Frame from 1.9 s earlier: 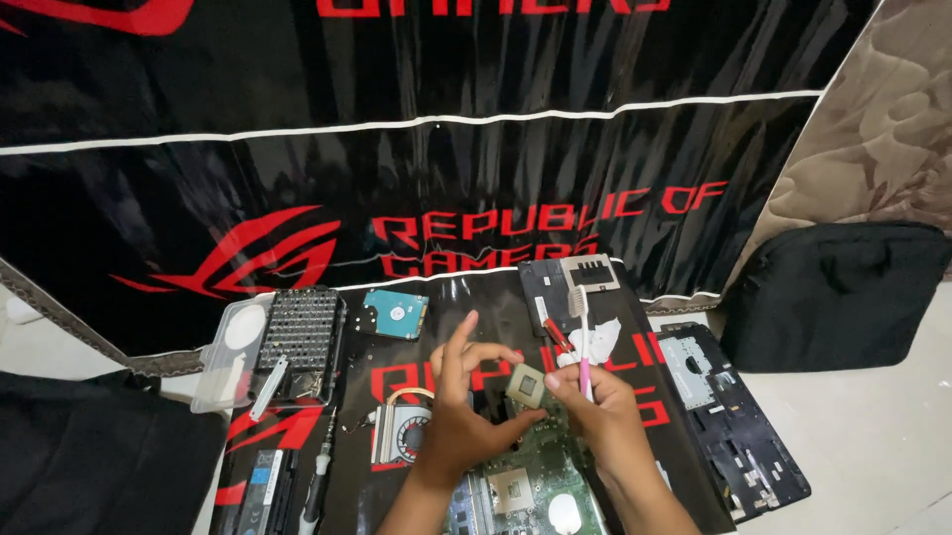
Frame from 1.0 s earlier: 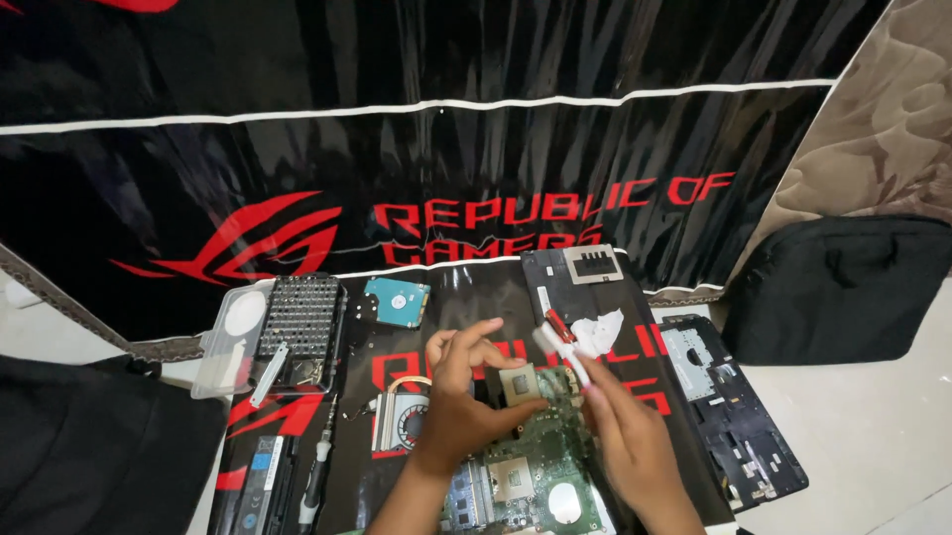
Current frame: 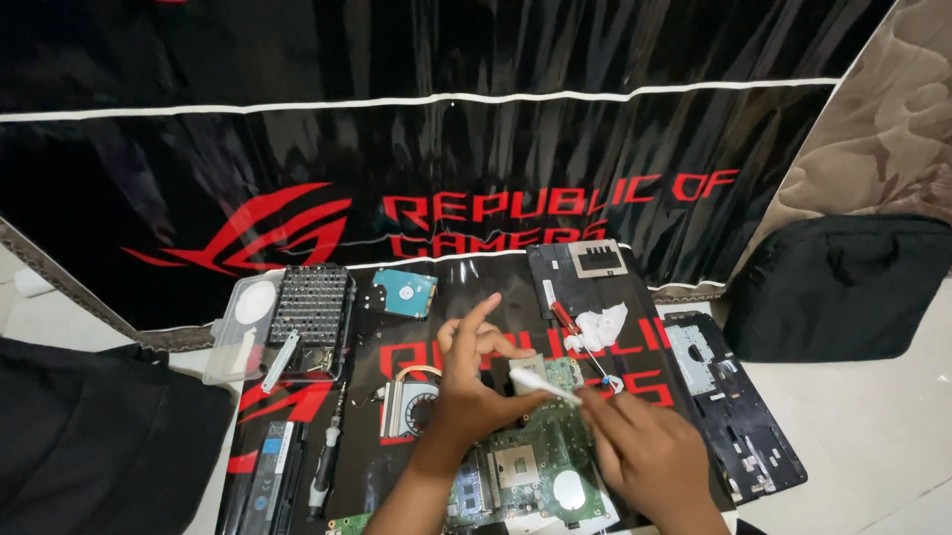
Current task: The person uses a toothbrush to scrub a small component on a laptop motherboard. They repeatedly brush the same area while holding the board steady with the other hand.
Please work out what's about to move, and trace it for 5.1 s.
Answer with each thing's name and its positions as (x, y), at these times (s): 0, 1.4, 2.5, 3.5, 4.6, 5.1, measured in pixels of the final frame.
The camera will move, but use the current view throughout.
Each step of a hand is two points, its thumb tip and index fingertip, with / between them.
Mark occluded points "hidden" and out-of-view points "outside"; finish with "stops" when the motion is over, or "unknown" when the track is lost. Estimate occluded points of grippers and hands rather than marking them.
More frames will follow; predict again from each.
small square CPU chip: (528, 374) (517, 322) (520, 353) stops
pink and white toothbrush: (582, 404) (606, 367) (572, 376) (582, 379) (575, 372) (595, 376)
left hand: (556, 398)/(501, 300) (539, 341)/(498, 254) (544, 375)/(496, 285) (545, 376)/(494, 286) (534, 369)/(482, 279) (538, 369)/(495, 289)
right hand: (594, 415)/(579, 390) (624, 376)/(610, 359) (579, 382)/(570, 373) (595, 387)/(588, 379) (585, 381)/(577, 371) (604, 379)/(596, 368)

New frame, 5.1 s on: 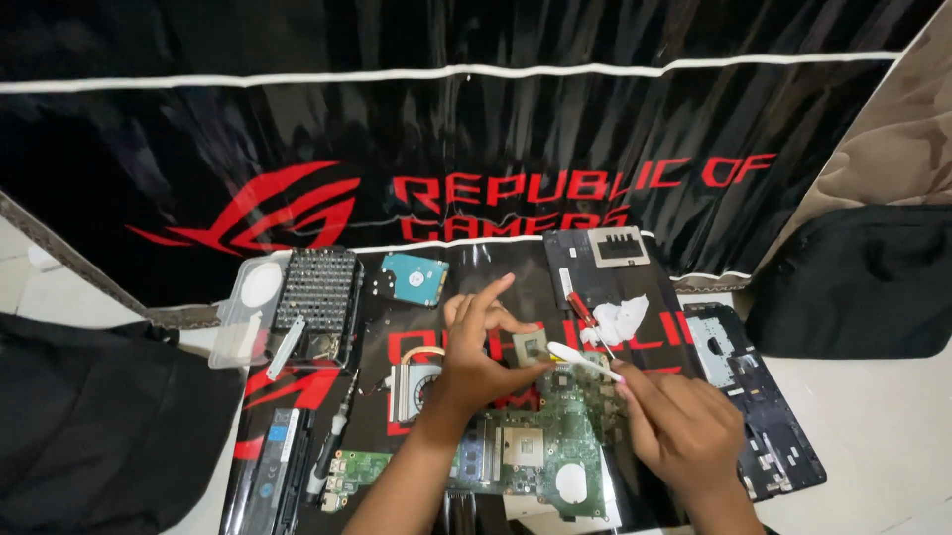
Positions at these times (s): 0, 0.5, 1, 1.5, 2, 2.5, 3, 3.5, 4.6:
pink and white toothbrush: (617, 377) (611, 370) (601, 371) (604, 372) (630, 388) (618, 379) (618, 385) (606, 411) (611, 404)
left hand: (555, 367)/(512, 281) (560, 369)/(511, 284) (561, 373)/(510, 278) (559, 363)/(539, 327) (555, 364)/(506, 276) (554, 368)/(506, 277) (551, 364)/(504, 277) (550, 357)/(506, 273) (556, 363)/(516, 277)
right hand: (626, 381)/(618, 369) (621, 378)/(615, 366) (608, 382)/(603, 368) (633, 397)/(640, 397) (634, 398)/(631, 383) (628, 392)/(624, 377) (624, 397)/(624, 389) (626, 451)/(611, 397) (633, 468)/(613, 394)

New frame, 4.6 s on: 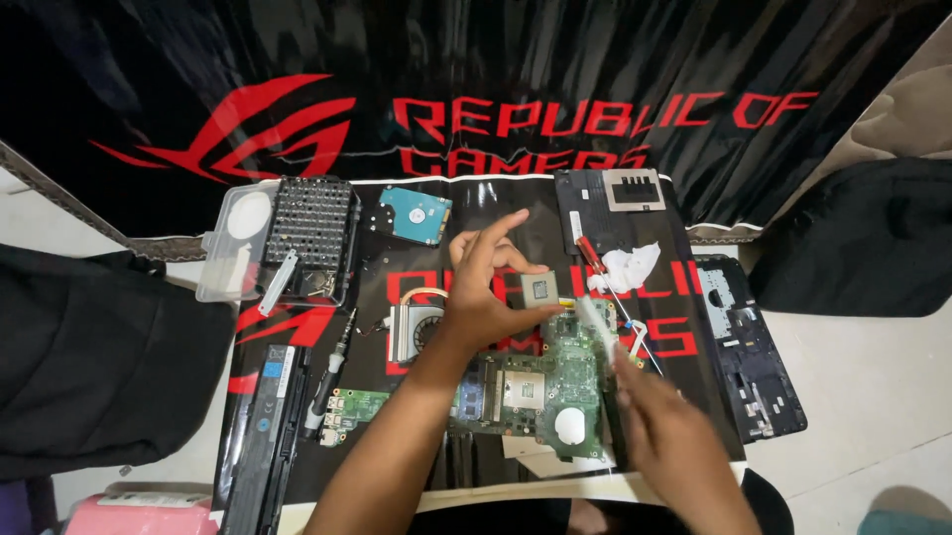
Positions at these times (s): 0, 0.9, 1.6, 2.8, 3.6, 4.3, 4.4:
pink and white toothbrush: (614, 352) (607, 320) (611, 321) (597, 337) (577, 334) (570, 340) (585, 329)
left hand: (563, 309)/(525, 216) (567, 325)/(537, 227) (567, 327)/(507, 291) (567, 321)/(506, 290) (542, 302)/(502, 284) (559, 302)/(501, 286) (554, 301)/(500, 283)
right hand: (631, 415)/(618, 342) (651, 358)/(598, 314) (651, 362)/(605, 317) (638, 380)/(596, 337) (598, 381)/(575, 333) (584, 381)/(560, 326) (601, 371)/(583, 321)

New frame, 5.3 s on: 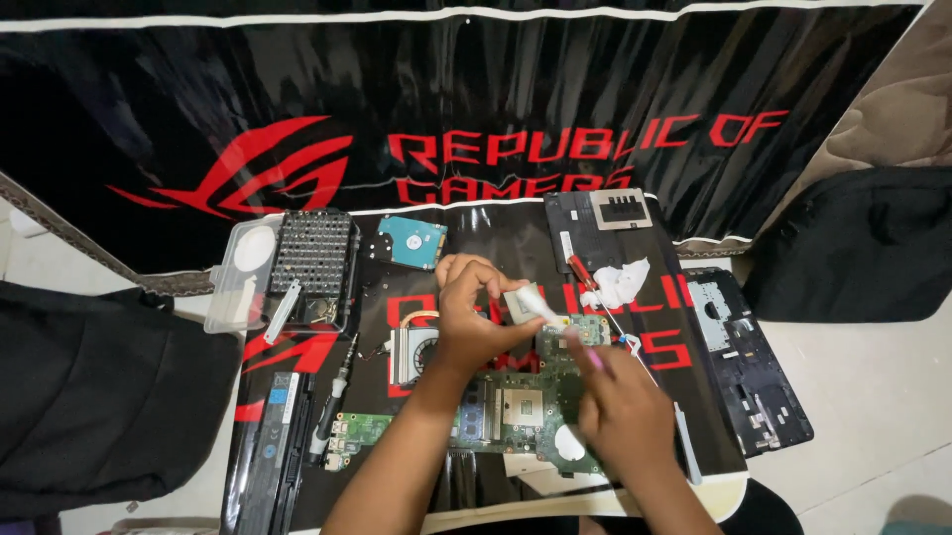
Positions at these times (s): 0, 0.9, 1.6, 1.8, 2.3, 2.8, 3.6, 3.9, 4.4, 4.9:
small square CPU chip: (524, 303) (526, 304) (528, 306) (529, 307) (529, 306) (530, 307) (532, 309) (537, 315) (545, 322) (545, 325)
pink and white toothbrush: (577, 343) (577, 346) (590, 343) (597, 335) (597, 334) (603, 332) (596, 333) (605, 334) (612, 329) (608, 337)
left hand: (546, 317)/(493, 303) (541, 319)/(496, 304) (554, 323)/(501, 305) (556, 323)/(502, 305) (554, 323)/(502, 305) (557, 323)/(501, 305) (558, 326)/(504, 305) (561, 337)/(512, 303) (562, 349)/(532, 311) (561, 352)/(544, 308)
right hand: (597, 387)/(571, 338) (612, 387)/(569, 343) (616, 385)/(585, 339) (624, 380)/(592, 331) (624, 380)/(590, 327) (632, 374)/(596, 325) (629, 369)/(588, 329) (642, 369)/(596, 330) (654, 353)/(604, 324) (643, 356)/(596, 335)

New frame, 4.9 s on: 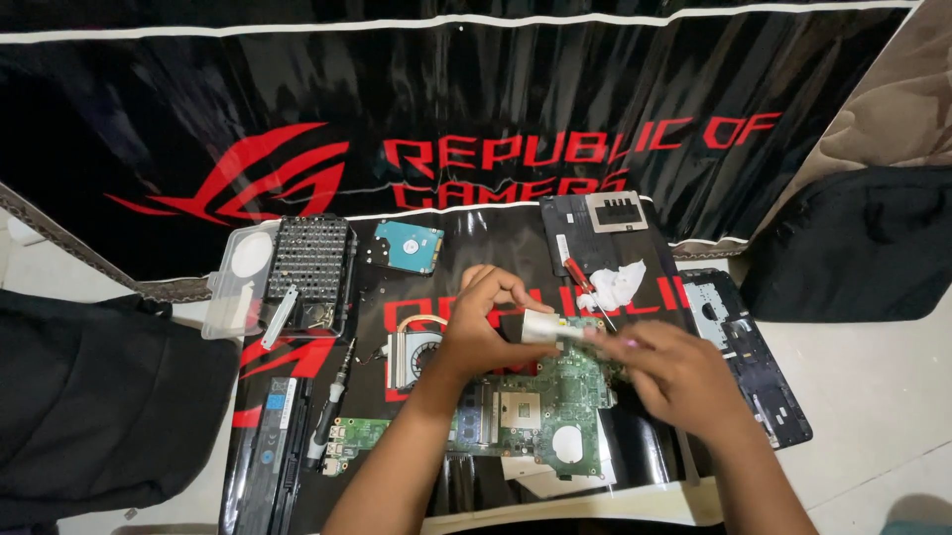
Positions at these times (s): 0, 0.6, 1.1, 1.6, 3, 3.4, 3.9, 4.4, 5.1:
pink and white toothbrush: (604, 339) (614, 341) (609, 335) (602, 361) (594, 358) (612, 350) (624, 355) (611, 338) (593, 350)
left hand: (556, 354)/(540, 311) (556, 353)/(537, 312) (555, 350)/(530, 309) (555, 350)/(536, 311) (555, 349)/(523, 304) (561, 351)/(533, 310) (571, 350)/(528, 304) (567, 339)/(518, 307) (560, 334)/(510, 304)
right hand: (639, 358)/(592, 337) (649, 368)/(609, 337) (643, 363)/(602, 332) (638, 393)/(594, 354) (629, 393)/(587, 353) (647, 385)/(606, 349) (657, 384)/(622, 356) (652, 385)/(608, 338) (631, 393)/(586, 344)

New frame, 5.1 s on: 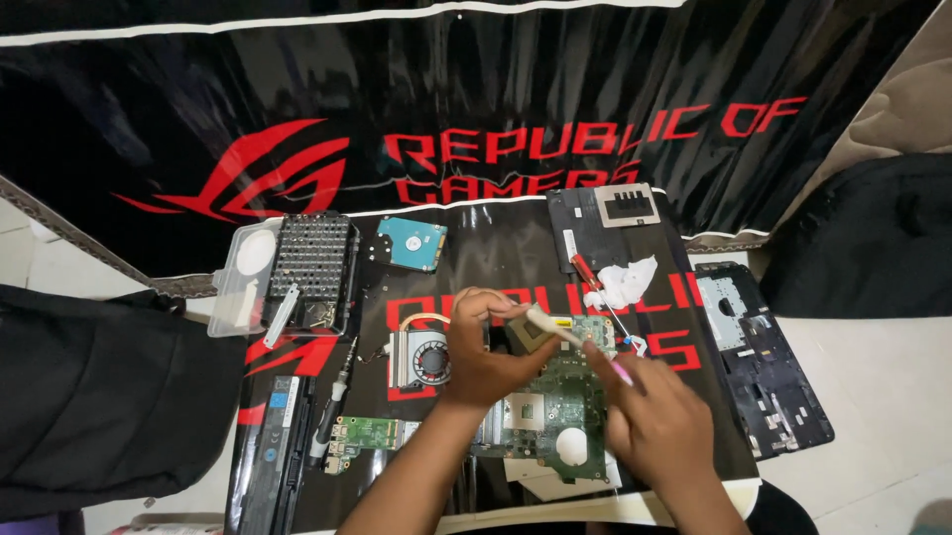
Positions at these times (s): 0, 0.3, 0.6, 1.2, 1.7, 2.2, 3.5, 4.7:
small square CPU chip: (531, 330) (549, 345) (558, 358) (580, 362) (573, 369) (561, 349) stops
pink and white toothbrush: (597, 352) (602, 330) (609, 325) (616, 317) (598, 318) (632, 343) (624, 354) (608, 379)
left hand: (560, 337)/(508, 307) (575, 358)/(537, 324) (580, 366)/(556, 332) (590, 399)/(568, 318) (590, 403)/(571, 319) (578, 380)/(562, 328) (579, 375)/(543, 284) (581, 379)/(545, 292)
right hand: (636, 398)/(589, 347) (584, 352)/(573, 338) (578, 354)/(571, 358) (592, 344)/(588, 348) (580, 350)/(575, 351) (645, 362)/(627, 337) (643, 373)/(630, 351) (628, 395)/(610, 371)

